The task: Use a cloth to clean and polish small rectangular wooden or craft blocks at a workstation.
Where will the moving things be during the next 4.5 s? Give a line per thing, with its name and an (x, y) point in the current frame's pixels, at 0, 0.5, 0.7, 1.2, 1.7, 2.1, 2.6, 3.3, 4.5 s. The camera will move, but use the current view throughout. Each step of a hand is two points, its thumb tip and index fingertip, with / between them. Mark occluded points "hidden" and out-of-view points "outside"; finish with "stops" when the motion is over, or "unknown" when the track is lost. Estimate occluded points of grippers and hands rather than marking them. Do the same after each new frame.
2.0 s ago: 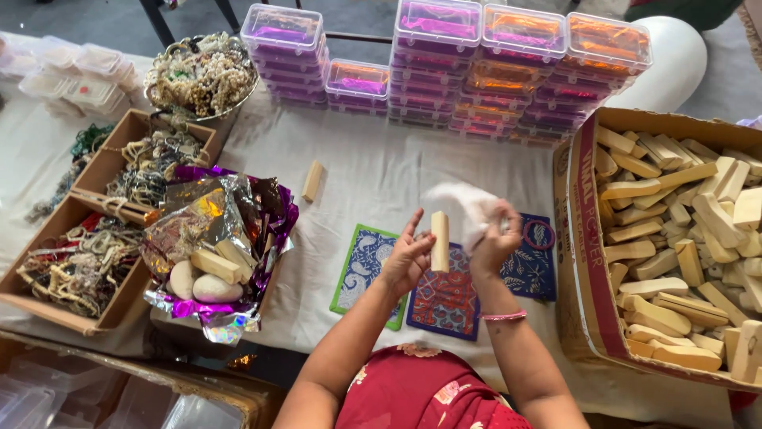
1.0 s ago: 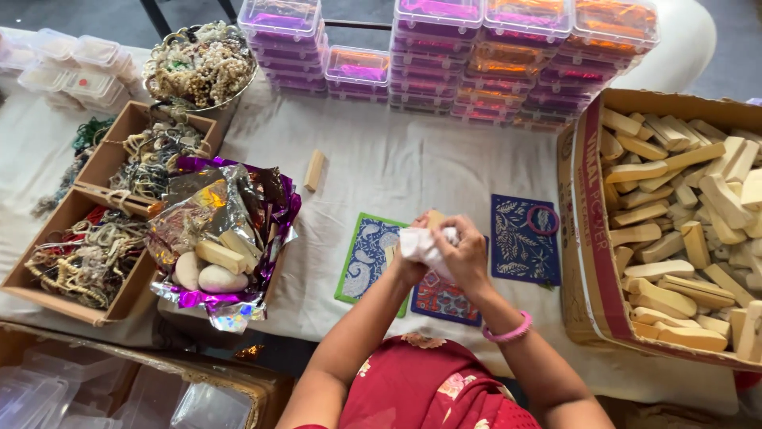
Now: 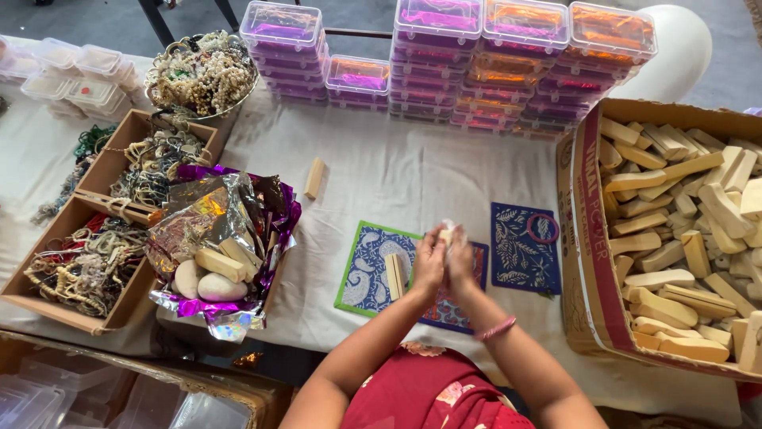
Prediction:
white cloth: (449, 230) (475, 250) (438, 244) (439, 260) (418, 225) (425, 242) (450, 246) (428, 213) (407, 246)
small pale wooden block: (444, 242) (453, 253) (455, 251) (458, 247) hidden hidden hidden (417, 253) hidden
small pale wooden block: (395, 275) (402, 255) (405, 248) (403, 256) (409, 257) hidden hidden hidden (384, 271)
left hand: (441, 240)/(444, 226) (404, 271)/(398, 243) (412, 252)/(406, 231) (409, 276)/(408, 239) (412, 227)/(427, 222) (429, 241)/(442, 240) (414, 254)/(408, 237) (417, 225)/(425, 225) (409, 242)/(424, 239)
right hand: (459, 228)/(440, 233) (463, 245)/(473, 243) (432, 244)/(439, 234) (433, 247)/(432, 245) (424, 227)/(420, 216) (423, 247)/(423, 233) (441, 262)/(446, 244) (423, 218)/(428, 205) (408, 262)/(412, 250)

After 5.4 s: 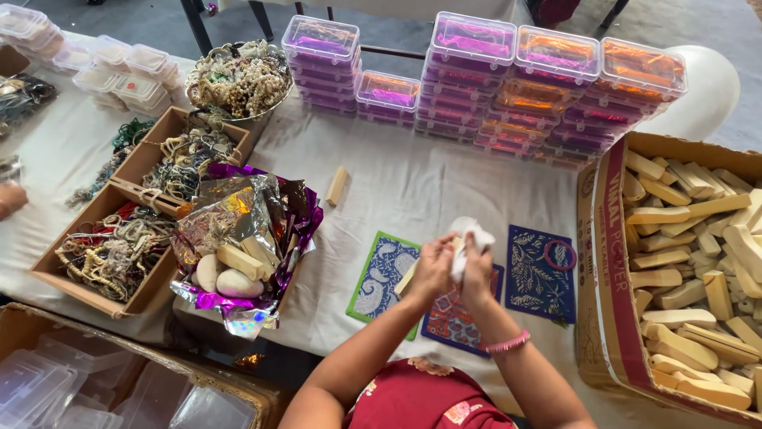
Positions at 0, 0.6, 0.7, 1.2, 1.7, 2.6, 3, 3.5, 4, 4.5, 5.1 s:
white cloth: (469, 241) (464, 238) (457, 247) (457, 269) (461, 238) (434, 255) (447, 274) (456, 284) (467, 280) (472, 278) (505, 268)
small pale wooden block: (456, 247) hidden hidden hidden (469, 295) (469, 295) (463, 289) (457, 283) (451, 278) (456, 287) (459, 283)
small pale wooden block: (406, 279) (406, 279) (406, 279) (430, 271) (452, 264) (440, 282) (435, 289) (442, 290) (444, 298) (446, 306) (444, 306)
left hand: (451, 245)/(457, 236) (451, 246)/(457, 238) (447, 237)/(450, 228) (425, 274)/(429, 253) (452, 257)/(445, 240) (433, 239)/(453, 242) (434, 264)/(443, 263) (441, 288)/(436, 263) (445, 298)/(437, 258) (447, 297)/(433, 265) (431, 303)/(430, 291)
right hand: (472, 233)/(465, 232) (470, 237)/(456, 234) (459, 242)/(446, 240) (452, 274)/(459, 263) (458, 243)/(461, 233) (425, 260)/(449, 236) (454, 271)/(457, 258) (457, 297)/(453, 274) (459, 298)/(467, 273) (458, 289)/(473, 278) (462, 296)/(464, 280)

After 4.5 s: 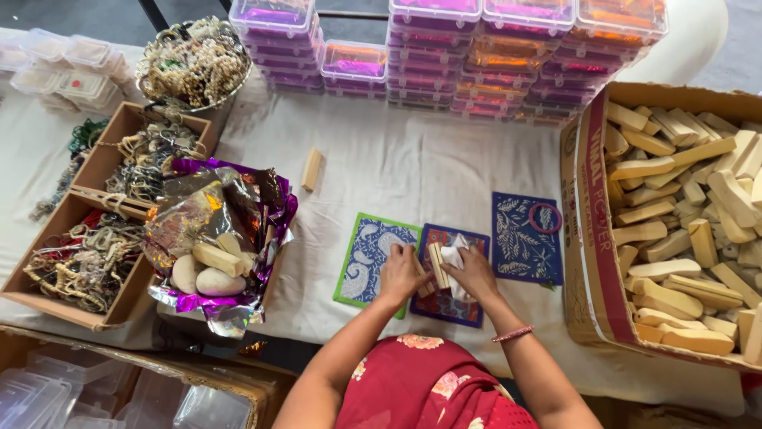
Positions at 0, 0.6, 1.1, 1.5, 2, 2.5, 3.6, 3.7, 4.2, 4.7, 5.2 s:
white cloth: (455, 254) (484, 242) (484, 242) (477, 248) (456, 232) (465, 225) (450, 236) (446, 231) (445, 230) (455, 270) (461, 257)
small pale wooden block: (439, 265) (441, 260) (438, 284) (447, 274) (444, 257) (451, 252) (440, 258) (434, 262) (436, 256) (443, 246) (440, 228)
small pale wooden block: (426, 287) (425, 286) (436, 284) (446, 282) (440, 256) (445, 250) (434, 256) (429, 261) (432, 255) (436, 246) (434, 235)
left hand: (430, 276)/(413, 245) (415, 284)/(413, 271) (421, 287)/(431, 255) (430, 280)/(441, 258) (438, 245)/(453, 239) (443, 242)/(456, 237) (439, 230)/(443, 229) (433, 229)/(443, 225) (430, 226)/(443, 218) (433, 225)/(436, 207) (421, 225)/(418, 205)
right hand: (441, 266)/(456, 254) (445, 273)/(446, 257) (435, 294)/(432, 268) (462, 259)/(467, 236) (456, 221)/(465, 204) (465, 216)/(473, 204) (457, 229)/(454, 222) (441, 241)/(448, 226) (446, 229)/(452, 211) (460, 221)/(439, 226) (456, 246)/(457, 216)

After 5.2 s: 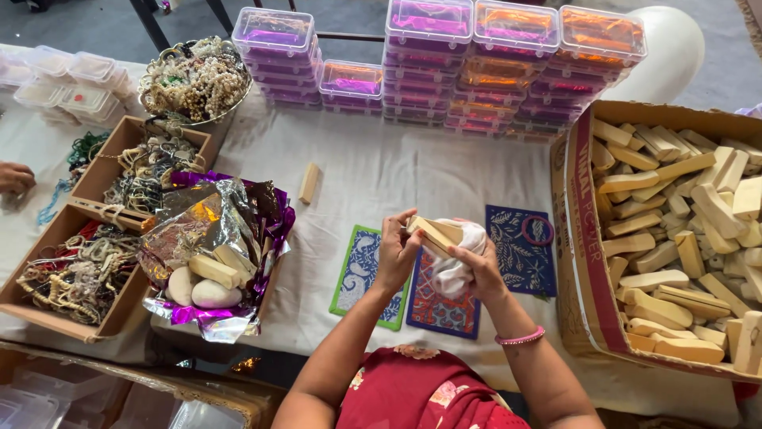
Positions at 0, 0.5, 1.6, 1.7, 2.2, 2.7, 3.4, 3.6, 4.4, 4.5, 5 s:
white cloth: (456, 262) (468, 255) (472, 222) (452, 218) (443, 233) (467, 246) (442, 256) (421, 282) (420, 281) (413, 288) (446, 239)
small pale wooden block: (436, 234) (444, 257) (450, 247) (449, 245) (444, 239) (445, 254) (433, 233) (417, 233) (422, 233) (414, 231) hidden
small pale wooden block: (430, 240) (440, 254) (444, 243) (444, 242) (439, 237) (441, 251) (428, 233) (410, 234) (416, 233) (407, 231) hidden
left hand: (417, 231)/(415, 212) (441, 249)/(449, 243) (439, 246)/(449, 237) (439, 242)/(449, 235) (430, 238)/(447, 235) (442, 245)/(446, 238) (428, 235)/(427, 218) (409, 225)/(400, 210) (419, 227)/(408, 207) (411, 222)/(401, 204) (458, 269)/(444, 227)
right hand: (451, 251)/(453, 222) (456, 247)/(455, 228) (478, 218)/(467, 220) (468, 223)/(460, 222) (455, 224)/(442, 213) (461, 217)/(451, 215) (456, 223)/(443, 214) (439, 249)/(419, 250) (438, 252)/(426, 243) (419, 274)/(421, 244) (451, 220)/(448, 205)

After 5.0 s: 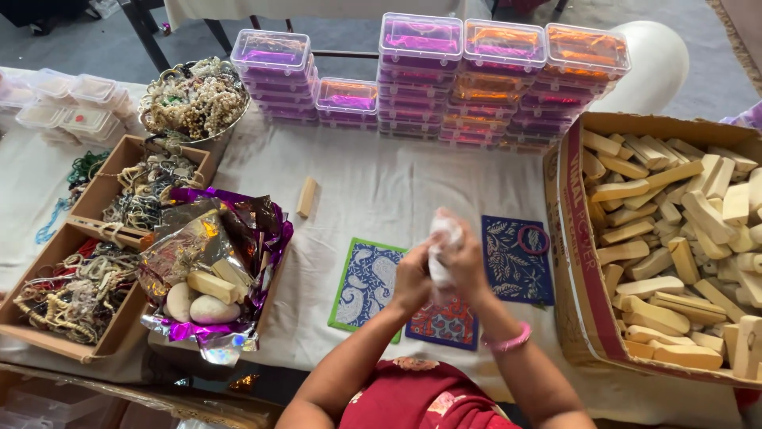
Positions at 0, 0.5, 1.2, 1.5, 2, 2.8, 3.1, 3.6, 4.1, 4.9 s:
white cloth: (443, 247) (435, 241) (444, 253) (416, 233) (436, 272) (464, 243) (473, 230) (455, 244) (433, 250) (434, 275)
small pale wooden block: hidden hidden (423, 245) (424, 242) (426, 238) (445, 255) (451, 261) (433, 258) (466, 257) (420, 249)
small pale wooden block: hidden hidden (416, 244) (416, 242) (417, 239) (437, 253) (444, 258) (427, 255) (459, 254) (413, 250)
left hand: (456, 277)/(440, 235) (447, 264)/(439, 243) (418, 232)/(411, 211) (419, 237)/(441, 226) (421, 235)/(406, 216) (439, 254)/(453, 247) (435, 256)/(450, 244) (423, 250)/(437, 248) (461, 267)/(454, 240) (410, 235)/(410, 222)
right hand: (448, 228)/(444, 213) (433, 238)/(435, 230) (443, 249)/(435, 241) (434, 233)/(435, 217) (429, 261)/(432, 239) (440, 264)/(451, 236) (489, 219)/(479, 215) (462, 214)/(456, 210) (484, 232)/(458, 230) (435, 271)/(434, 252)

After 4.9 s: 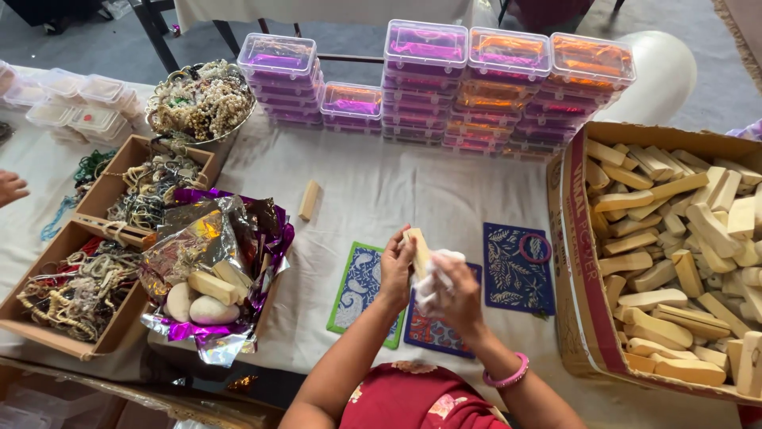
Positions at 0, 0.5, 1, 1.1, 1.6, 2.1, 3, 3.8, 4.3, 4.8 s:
white cloth: (433, 279) (439, 257) (408, 285) (404, 291) (478, 256) (464, 252) (435, 274) (431, 268) (438, 262) (453, 287)
small pale wooden block: (420, 253) (430, 241) (434, 249) (428, 250) (461, 253) (458, 280) hidden (418, 249) hidden hidden
small pale wooden block: (413, 254) (425, 241) (428, 249) (421, 250) (455, 252) (452, 277) hidden (413, 249) hidden hidden
left hand: (411, 239)/(411, 226) (416, 244)/(434, 237) (428, 245)/(423, 225) (426, 245)/(416, 224) (457, 271)/(458, 246) (451, 271)/(466, 267) (417, 307)/(416, 280) (417, 257)/(438, 255) (416, 251)/(436, 250) (444, 273)/(448, 256)
right hand: (435, 275)/(434, 256) (414, 293)/(417, 266) (442, 269)/(430, 255) (435, 272)/(428, 258) (473, 242)/(482, 229) (491, 232)/(483, 229) (411, 304)/(410, 282) (426, 258)/(427, 233) (437, 257)/(445, 233) (457, 242)/(445, 242)

